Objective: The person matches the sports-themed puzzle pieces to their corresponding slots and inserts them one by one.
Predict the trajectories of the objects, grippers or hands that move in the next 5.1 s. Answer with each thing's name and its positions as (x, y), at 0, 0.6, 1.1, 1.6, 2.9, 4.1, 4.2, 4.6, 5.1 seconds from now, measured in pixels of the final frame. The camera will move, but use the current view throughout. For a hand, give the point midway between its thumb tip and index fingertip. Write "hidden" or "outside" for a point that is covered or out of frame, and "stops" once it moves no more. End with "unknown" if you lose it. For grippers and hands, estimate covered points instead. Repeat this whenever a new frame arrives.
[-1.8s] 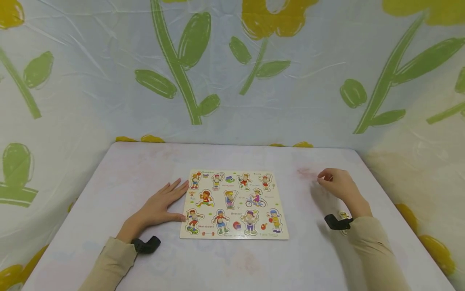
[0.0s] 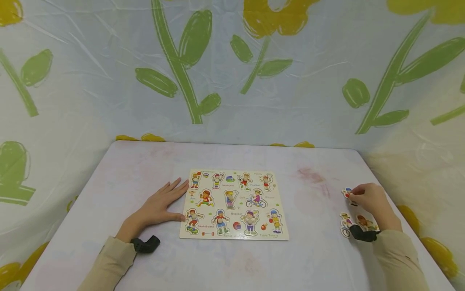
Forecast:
table tennis player puzzle piece: (350, 196) (343, 192) (330, 187) (311, 186) (277, 216) (275, 221) stops
right hand: (358, 197) (351, 193) (338, 187) (319, 187) (286, 216) (283, 221) (283, 221) (287, 217) (321, 211)

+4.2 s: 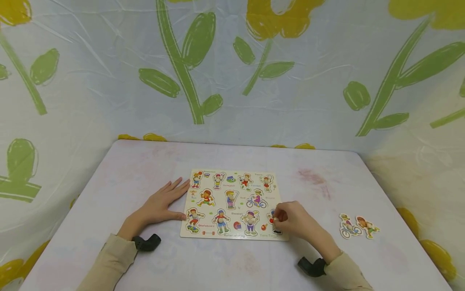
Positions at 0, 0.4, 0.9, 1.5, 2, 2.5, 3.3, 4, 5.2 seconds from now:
cyclist puzzle piece: (349, 227) (349, 227) (349, 227) (349, 227) (347, 227) (341, 225) (326, 214) (310, 204) (275, 192)
right hand: (283, 221) (287, 217) (321, 212) (354, 223) (354, 227) (349, 226) (336, 216) (319, 206) (284, 194)

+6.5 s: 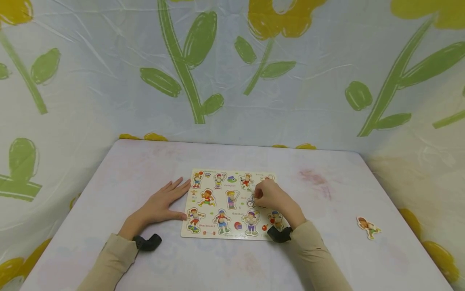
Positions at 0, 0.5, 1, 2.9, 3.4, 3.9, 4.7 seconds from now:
runner puzzle piece: (368, 228) (368, 228) (368, 228) (368, 229) (367, 229) (360, 222) (334, 205)
right hand: (264, 201) (263, 200) (273, 199) (375, 227) (374, 230) (367, 223) (343, 205)

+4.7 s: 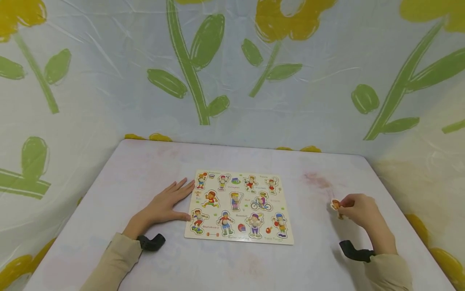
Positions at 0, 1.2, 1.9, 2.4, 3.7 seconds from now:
runner puzzle piece: (339, 209) (292, 186) (260, 179) (230, 180) (210, 199)
right hand: (348, 209) (301, 187) (268, 180) (239, 183) (218, 201)

